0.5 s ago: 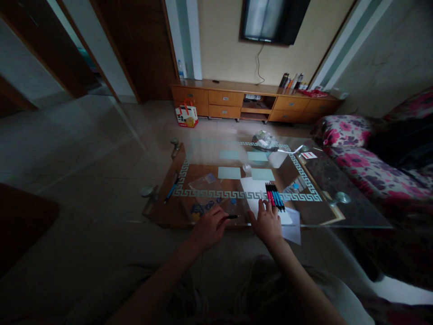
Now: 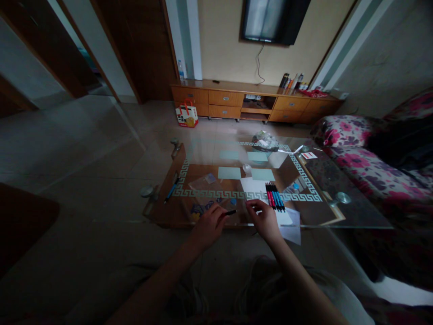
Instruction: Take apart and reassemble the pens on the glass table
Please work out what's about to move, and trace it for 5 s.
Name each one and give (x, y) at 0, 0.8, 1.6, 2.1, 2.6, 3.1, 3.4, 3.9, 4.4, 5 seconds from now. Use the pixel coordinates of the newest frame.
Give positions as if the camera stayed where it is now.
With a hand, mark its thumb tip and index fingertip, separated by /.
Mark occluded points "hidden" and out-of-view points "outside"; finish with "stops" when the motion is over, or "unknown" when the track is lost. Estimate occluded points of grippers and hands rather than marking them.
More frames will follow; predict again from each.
right hand: (249, 206)/(247, 204) (242, 210)/(241, 208) (239, 215)/(237, 212) (238, 216)/(236, 213) (237, 216)/(236, 216) (237, 215)/(239, 225) (241, 211)/(238, 222) (239, 215)/(237, 214) (239, 214)/(237, 214) (241, 211)/(242, 221)

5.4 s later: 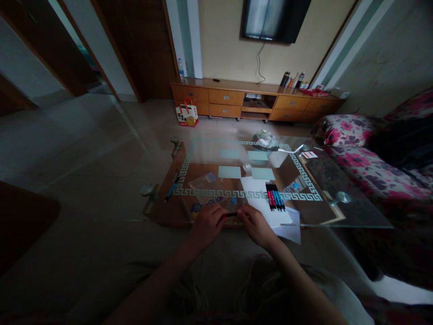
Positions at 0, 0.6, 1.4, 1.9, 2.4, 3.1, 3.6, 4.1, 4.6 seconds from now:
red pen with black grip: (227, 215) (237, 210) (239, 215) (238, 216) (238, 216) (235, 214) (280, 190) (283, 197) (283, 197)
left hand: (227, 218)/(228, 215) (228, 220)/(234, 212) (233, 237)/(238, 219) (233, 236)/(236, 223) (233, 237)/(236, 222) (233, 234)/(234, 218) (234, 231)/(237, 213) (231, 229)/(237, 218) (231, 229)/(237, 219)
right hand: (240, 211)/(242, 221) (256, 199)/(253, 206) (244, 206)/(244, 203) (242, 207)/(241, 204) (242, 207)/(241, 204) (232, 222)/(235, 210) (281, 195)/(280, 191) (289, 200)/(287, 199) (289, 201)/(288, 199)

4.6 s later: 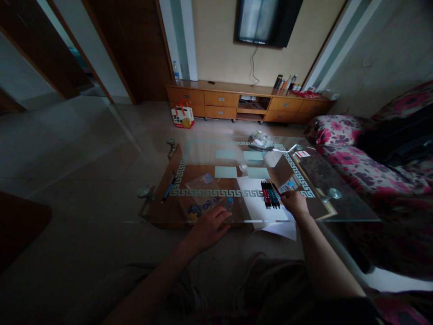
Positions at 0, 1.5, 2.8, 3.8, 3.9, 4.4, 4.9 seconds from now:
blue pen with black grip: (167, 191) (167, 191) (174, 185) (220, 205) stops
left hand: (228, 226)/(234, 217) (227, 226)/(231, 220) (175, 198)/(179, 198) (213, 206)/(213, 202) stops
right hand: (284, 198)/(282, 196) (280, 197)/(279, 194) (277, 190)/(275, 188) (238, 201)/(236, 204) (238, 201)/(236, 207) (239, 199)/(240, 211) (240, 200)/(239, 211)

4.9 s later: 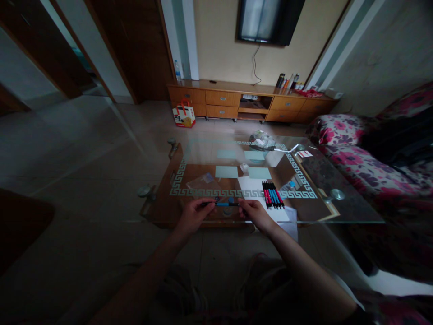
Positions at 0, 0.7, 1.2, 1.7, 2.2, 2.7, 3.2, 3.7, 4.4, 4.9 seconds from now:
small black pen tip: hidden hidden hidden hidden hidden (238, 205) (238, 203) (238, 202) (255, 192) (261, 199)
right hand: (240, 200)/(240, 212) (240, 200)/(238, 211) (239, 200)/(239, 212) (239, 203)/(238, 212) (237, 210)/(237, 206) (240, 201)/(241, 211) (240, 203)/(240, 205) (241, 203)/(240, 202) (257, 194)/(257, 195) (264, 200)/(261, 198)

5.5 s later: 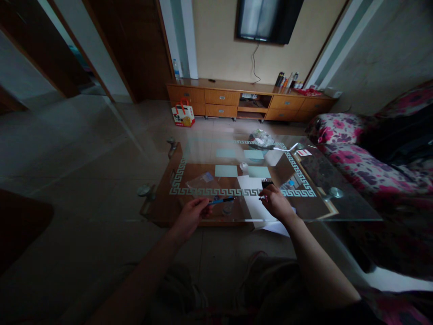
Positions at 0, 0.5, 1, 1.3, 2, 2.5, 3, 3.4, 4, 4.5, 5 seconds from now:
blue pen with black grip: (217, 202) (223, 207) (225, 209) (224, 209) (224, 208) (224, 208) (223, 209) (222, 209) (220, 208) (218, 201) (217, 200)
left hand: (210, 201)/(211, 202) (216, 206)/(216, 206) (219, 212)/(218, 207) (219, 211)/(218, 206) (217, 207)/(217, 207) (217, 207)/(217, 207) (217, 207)/(217, 208) (217, 206)/(216, 209) (215, 203)/(214, 210) (210, 200)/(211, 204) (209, 199)/(210, 203)
right hand: (263, 199)/(260, 196) (245, 196)/(242, 201) (240, 198)/(238, 217) (238, 201)/(239, 218) (236, 203)/(237, 218) (236, 205)/(235, 218) (235, 205)/(235, 218) (235, 206)/(234, 218) (236, 209)/(234, 211) (246, 199)/(242, 195) (271, 197)/(266, 187)

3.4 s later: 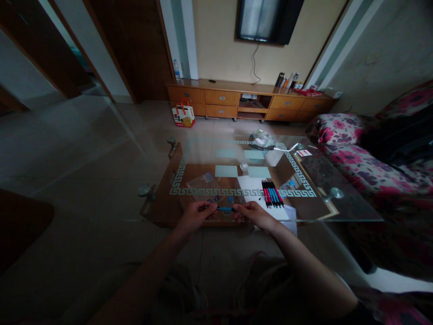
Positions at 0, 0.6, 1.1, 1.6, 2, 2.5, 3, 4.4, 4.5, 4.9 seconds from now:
blue pen with black grip: (223, 209) (220, 208) (218, 201) (217, 200) (218, 201) (218, 201) (218, 201) (225, 208) stops
left hand: (217, 206)/(217, 209) (215, 203)/(214, 210) (210, 200)/(211, 204) (209, 199)/(210, 203) (209, 200)/(210, 202) (210, 200)/(210, 203) (210, 200)/(210, 203) (220, 210)/(219, 206) stops
right hand: (235, 206)/(234, 218) (236, 209)/(234, 211) (246, 199)/(242, 195) (271, 197)/(267, 187) (268, 198)/(263, 191) (268, 198)/(262, 191) (269, 200)/(262, 192) (240, 204)/(238, 217) stops

